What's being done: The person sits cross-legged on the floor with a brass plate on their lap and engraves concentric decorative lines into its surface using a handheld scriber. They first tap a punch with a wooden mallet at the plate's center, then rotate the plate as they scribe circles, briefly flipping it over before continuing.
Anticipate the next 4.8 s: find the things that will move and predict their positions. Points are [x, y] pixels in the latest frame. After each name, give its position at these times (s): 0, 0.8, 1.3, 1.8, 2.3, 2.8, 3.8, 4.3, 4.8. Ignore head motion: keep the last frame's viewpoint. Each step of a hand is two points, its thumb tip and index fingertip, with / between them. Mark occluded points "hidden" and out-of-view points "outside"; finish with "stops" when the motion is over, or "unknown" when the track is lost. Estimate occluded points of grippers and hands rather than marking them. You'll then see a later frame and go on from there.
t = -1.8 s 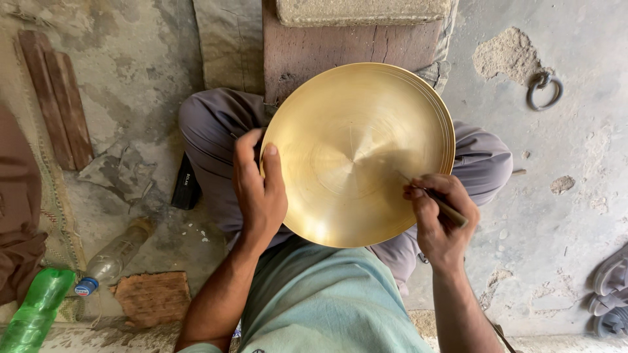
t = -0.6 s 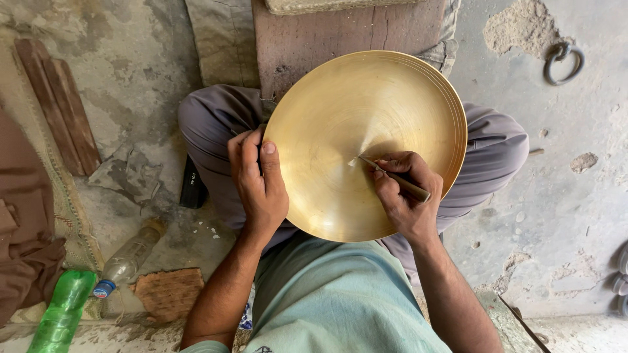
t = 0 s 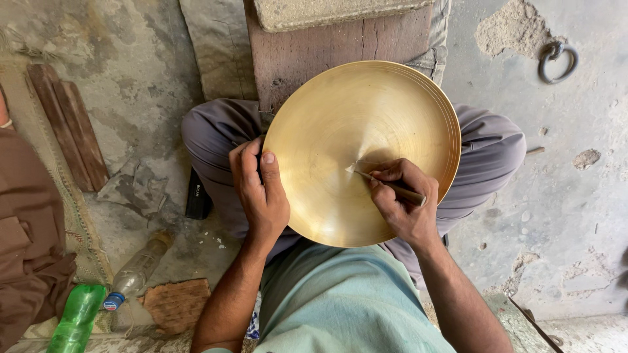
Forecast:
pointed metal scriber: [391, 187] [384, 204] [408, 202] [482, 236] [472, 237] [390, 190] [375, 193] [365, 197] [360, 204]
left hand: [269, 155]/[267, 139] [267, 156]/[264, 140] [269, 163]/[269, 155] [268, 193]/[260, 183] [286, 206]/[250, 175] [272, 161]/[259, 134] [273, 168]/[270, 143] stops
right hand: [384, 185]/[380, 179] [379, 203]/[376, 201] [401, 198]/[397, 194] [464, 217]/[460, 215] [462, 214]/[460, 207] [386, 179]/[385, 171] [376, 184]/[377, 183] [372, 191]/[373, 191] [370, 198]/[367, 196]

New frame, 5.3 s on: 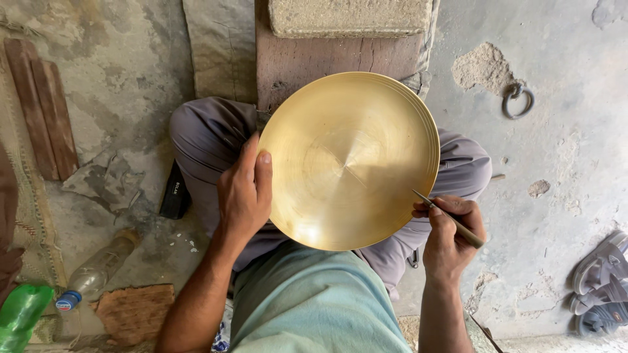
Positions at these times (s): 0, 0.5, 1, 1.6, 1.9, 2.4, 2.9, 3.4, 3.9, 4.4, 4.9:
pointed metal scriber: [447, 218] [496, 257] [471, 248] [445, 237] [445, 237] hidden hidden hidden hidden hidden hidden
black metal divider compass: [413, 258] [413, 258] [417, 257] [466, 257] [446, 258] [367, 222] [377, 221] [368, 217] [365, 214] [357, 207] [359, 200]
left hand: [267, 155]/[263, 133] [275, 121]/[266, 104] [241, 152]/[231, 134] [267, 129]/[262, 108] [338, 204]/[328, 167] [348, 205]/[329, 169] [347, 207]/[332, 169] [348, 205]/[331, 170] [348, 205]/[330, 172] [326, 194]/[317, 164] [354, 213]/[353, 191]
right hand: [441, 210]/[440, 206] [491, 235]/[477, 247] [401, 246]/[421, 241] [461, 257]/[460, 252] [431, 256]/[465, 239] [373, 241]/[380, 204] [379, 238]/[401, 203] [385, 233]/[388, 210] [382, 235]/[382, 210] [371, 226]/[366, 201] [370, 210]/[368, 190]

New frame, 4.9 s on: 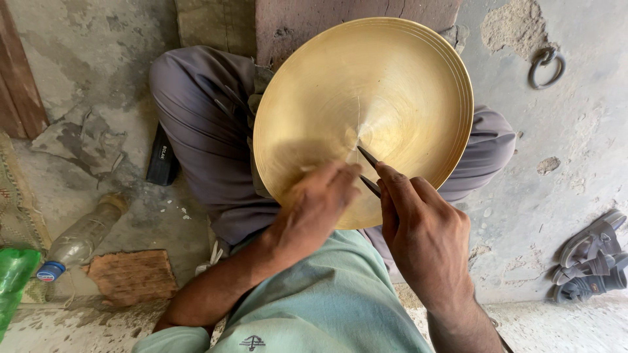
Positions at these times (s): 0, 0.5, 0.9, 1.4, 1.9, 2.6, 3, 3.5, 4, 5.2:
black metal divider compass: [379, 180] [378, 181] [382, 181] [375, 183] [383, 193] [348, 215] [337, 220] [344, 219] [461, 242] [418, 239]
left hand: [361, 187]/[363, 162] [358, 195]/[371, 171] [359, 195]/[370, 174] [315, 152]/[316, 130] [288, 155]/[311, 145] [291, 204]/[297, 198] [297, 218]/[303, 211] [278, 211]/[289, 214] [246, 113]/[240, 83] [250, 131]/[240, 110]
right hand: [382, 186]/[382, 165] [383, 193]/[383, 169] [390, 191]/[389, 171] [384, 195]/[377, 173] [387, 205]/[395, 187] [358, 233]/[361, 215] [347, 236]/[347, 220] [356, 234]/[358, 220] [476, 228]/[471, 229] [492, 223]/[494, 216]

